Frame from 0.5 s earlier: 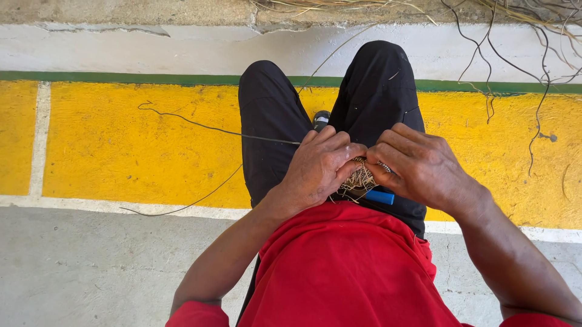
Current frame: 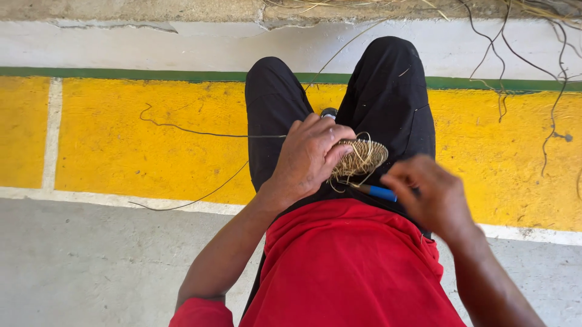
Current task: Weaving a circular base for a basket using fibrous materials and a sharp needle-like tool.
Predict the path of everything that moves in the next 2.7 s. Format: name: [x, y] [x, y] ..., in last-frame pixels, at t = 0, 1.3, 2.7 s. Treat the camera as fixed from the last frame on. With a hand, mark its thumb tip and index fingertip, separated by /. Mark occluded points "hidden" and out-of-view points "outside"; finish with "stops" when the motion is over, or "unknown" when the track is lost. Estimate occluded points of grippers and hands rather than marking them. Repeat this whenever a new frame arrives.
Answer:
woven fiber basket base: [358, 156] [362, 152] [362, 170]
blue-handled needle tool: [375, 191] [378, 177] [368, 202]
left hand: [353, 152]/[355, 139] [355, 157]/[348, 152] [351, 172]/[343, 165]
right hand: [385, 178]/[394, 167] [377, 193]/[373, 165] [365, 218]/[370, 189]

